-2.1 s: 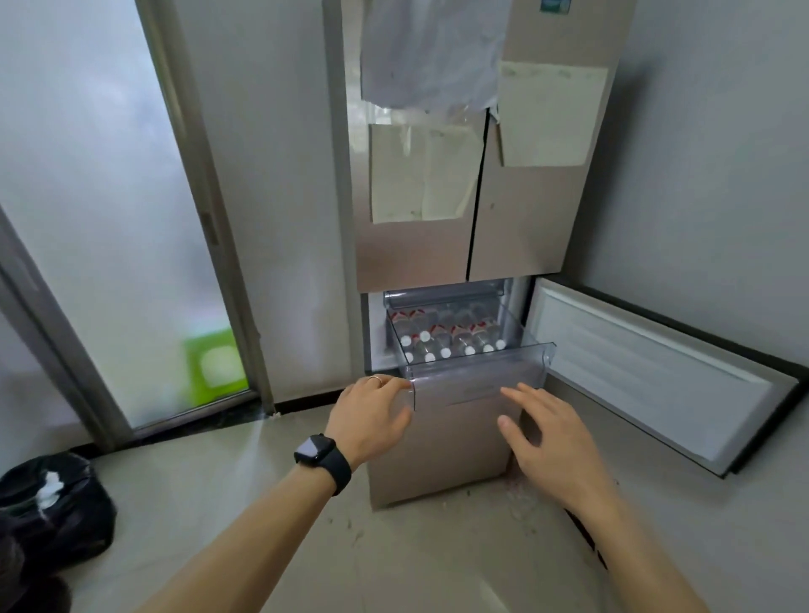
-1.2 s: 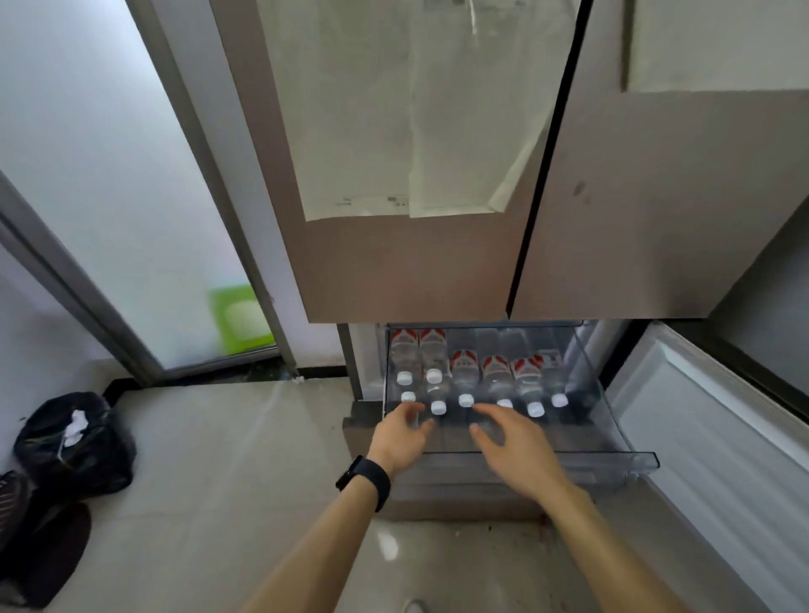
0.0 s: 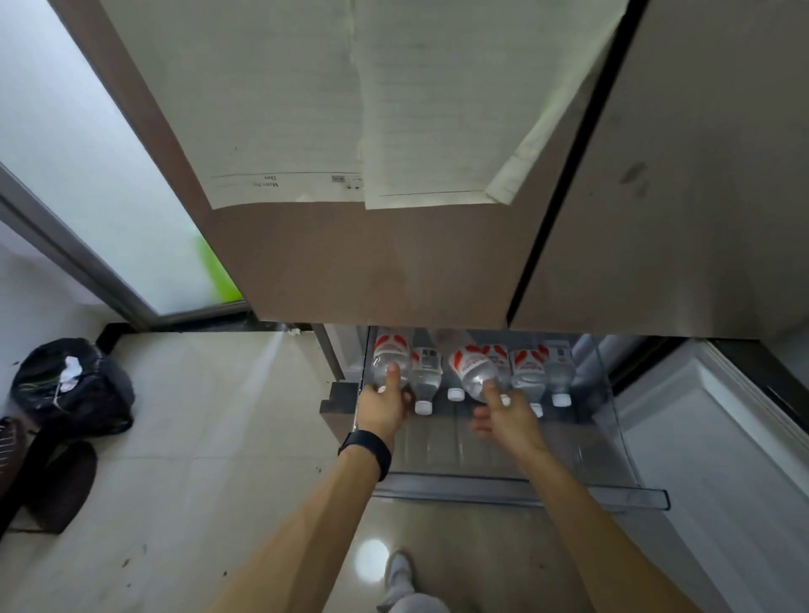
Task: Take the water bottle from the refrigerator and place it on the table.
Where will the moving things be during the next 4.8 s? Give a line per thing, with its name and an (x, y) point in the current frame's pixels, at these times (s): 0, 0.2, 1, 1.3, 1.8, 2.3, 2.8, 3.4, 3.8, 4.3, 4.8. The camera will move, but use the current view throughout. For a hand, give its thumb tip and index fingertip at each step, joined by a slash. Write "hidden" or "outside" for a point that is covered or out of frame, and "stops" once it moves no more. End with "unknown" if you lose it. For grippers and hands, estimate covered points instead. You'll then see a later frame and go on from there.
clear water bottle with red label: (391, 358) (399, 366) (466, 443) (462, 447) (472, 436) (414, 448) hidden hidden hidden hidden hidden
clear water bottle with red label: (475, 370) (486, 384) (520, 441) (520, 439) (516, 434) (531, 445) outside hidden hidden hidden hidden
left hand: (394, 361)/(396, 387) (388, 371)/(369, 381) (479, 432)/(472, 415) (487, 469)/(462, 407) (493, 455)/(466, 418) (435, 441)/(399, 401) outside unknown
right hand: (488, 380)/(489, 389) (520, 383)/(530, 390) (515, 433)/(521, 417) (498, 455)/(518, 409) (490, 454)/(514, 410) (494, 460)/(521, 394) outside unknown

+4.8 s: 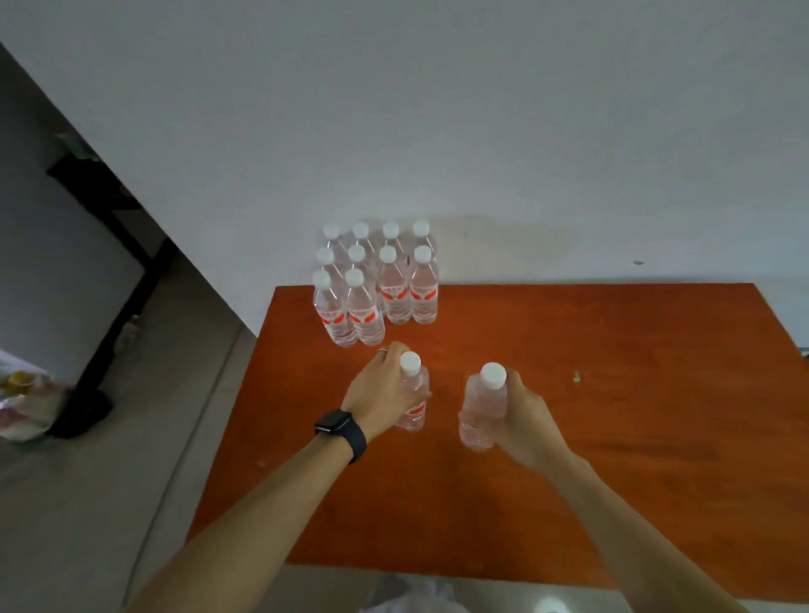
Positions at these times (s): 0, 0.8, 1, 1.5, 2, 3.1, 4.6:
clear water bottle with red label: (411, 393) (386, 278) (386, 272) (385, 266) (386, 268) (448, 339) hidden
clear water bottle with red label: (483, 407) (418, 287) (422, 291) (420, 293) (420, 294) (476, 334) hidden
left hand: (431, 386)/(412, 361) (403, 295)/(384, 282) (401, 293)/(387, 277) (402, 284)/(387, 273) (402, 285)/(389, 269) outside unknown
right hand: (459, 414)/(489, 376) (410, 316)/(436, 284) (410, 323)/(448, 290) (409, 322)/(431, 305) (406, 324)/(435, 296) outside unknown

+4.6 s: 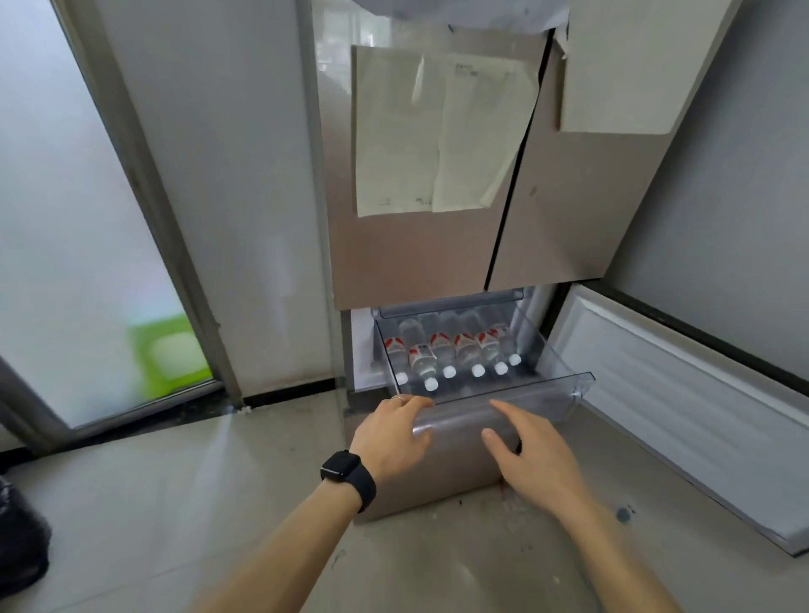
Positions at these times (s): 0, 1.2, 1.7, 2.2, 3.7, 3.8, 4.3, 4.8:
clear water bottle with red label: (396, 356) (401, 348) (410, 353) (448, 362) (401, 365) (381, 376) hidden hidden
clear water bottle with red label: (420, 355) (429, 350) (448, 350) (479, 360) (463, 337) (436, 344) outside hidden
left hand: (431, 428)/(432, 397) (410, 343)/(408, 369) (422, 356)/(414, 386) (450, 352)/(434, 343) (421, 358)/(389, 348) (407, 366)/(364, 359) unknown
right hand: (485, 430)/(491, 397) (426, 362)/(425, 372) (463, 358)/(469, 374) (472, 336)/(479, 333) (455, 345)/(458, 315) (431, 353)/(428, 319) outside unknown

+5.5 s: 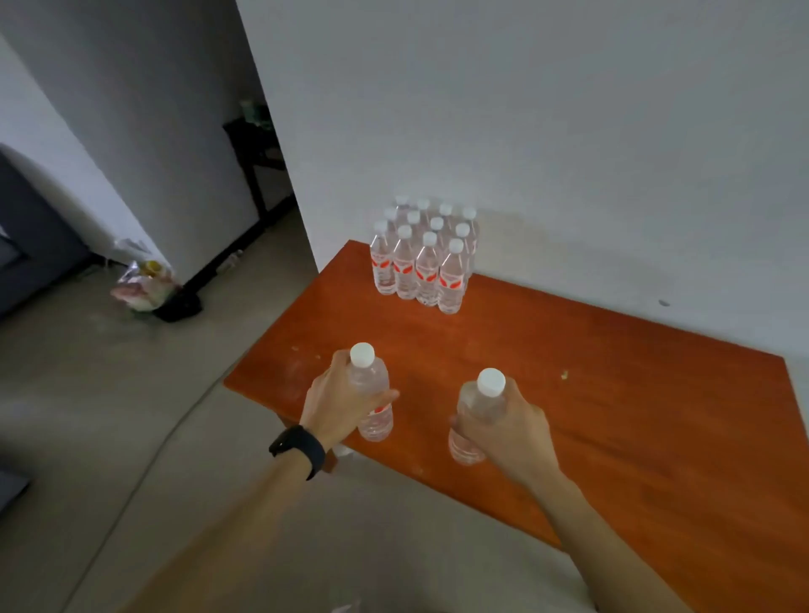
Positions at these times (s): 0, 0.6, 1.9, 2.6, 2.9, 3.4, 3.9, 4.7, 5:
clear water bottle with red label: (370, 392) (343, 277) (370, 276) (374, 272) (374, 270) (372, 269) (372, 269) hidden hidden
clear water bottle with red label: (477, 416) (397, 303) (404, 284) (399, 279) (399, 277) (396, 277) (396, 277) hidden hidden
left hand: (399, 387)/(363, 356) (366, 291)/(354, 272) (375, 299)/(370, 282) (378, 297)/(378, 281) (376, 297)/(378, 281) (365, 314)/(368, 306) (512, 417)/(526, 408) unknown
right hand: (454, 406)/(483, 389) (382, 311)/(412, 302) (386, 303)/(414, 293) (381, 296)/(408, 285) (381, 293)/(409, 282) (405, 313)/(418, 311) (530, 468)/(548, 461) unknown

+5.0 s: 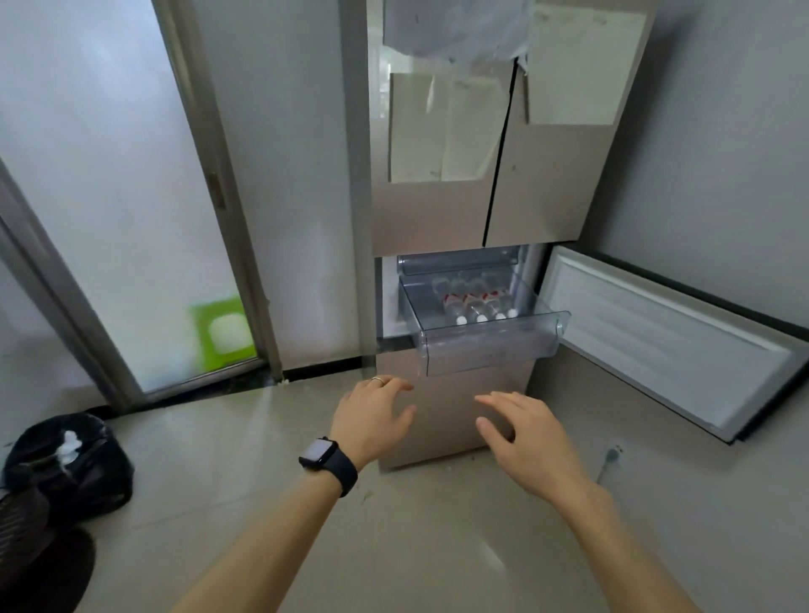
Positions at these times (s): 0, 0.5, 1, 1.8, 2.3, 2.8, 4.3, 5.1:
clear water bottle with red label: (453, 303) (453, 303) (453, 303) (460, 302) (463, 300) (462, 301) (341, 350) hidden
clear water bottle with red label: (471, 303) (471, 303) (471, 303) (477, 294) (494, 299) (498, 298) (394, 312) hidden
left hand: (413, 403)/(411, 383) (455, 316)/(454, 305) (476, 306)/(473, 306) (463, 288)/(470, 316) (461, 286)/(441, 289) (468, 296)/(459, 292) (355, 338)/(315, 336) unknown
right hand: (482, 421)/(478, 397) (506, 321)/(505, 312) (499, 299)/(499, 297) (478, 292)/(477, 310) (504, 283)/(511, 285) (493, 288)/(499, 290) (388, 321)/(382, 296) unknown

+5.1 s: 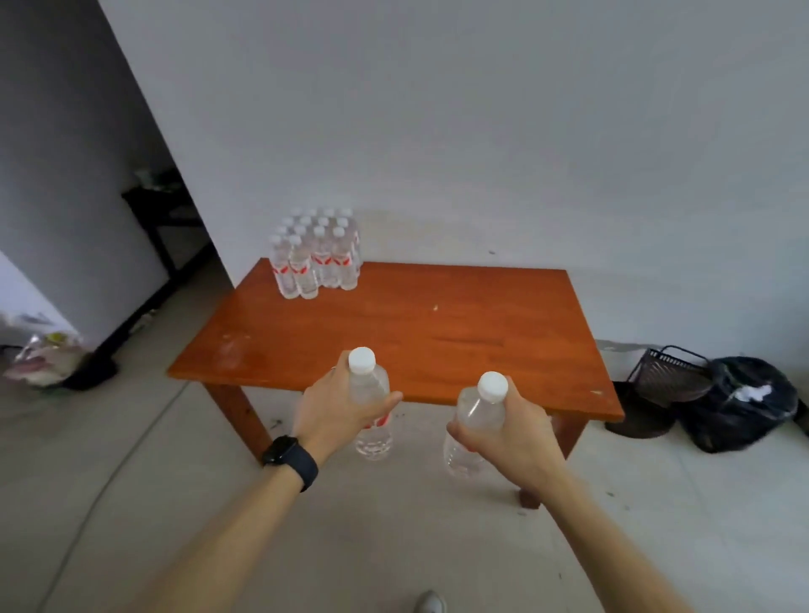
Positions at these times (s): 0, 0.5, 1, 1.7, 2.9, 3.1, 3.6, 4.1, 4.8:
clear water bottle with red label: (370, 403) (301, 306) (308, 264) (309, 240) (312, 239) (309, 240) (309, 240) hidden hidden
clear water bottle with red label: (475, 425) (371, 325) (347, 286) (336, 258) (341, 272) (341, 272) hidden hidden hidden
left hand: (402, 392)/(367, 363) (322, 301)/(301, 296) (323, 271)/(320, 271) (317, 253)/(313, 245) (318, 253)/(314, 243) (320, 251)/(314, 243) (346, 242)/(349, 232) (520, 376)/(547, 372) outside
right hand: (449, 426)/(479, 398) (357, 324)/(375, 317) (333, 290)/(353, 280) (324, 260)/(351, 247) (328, 286)/(353, 276) (339, 281)/(365, 273) (370, 261)/(384, 254) (530, 406)/(562, 402) unknown

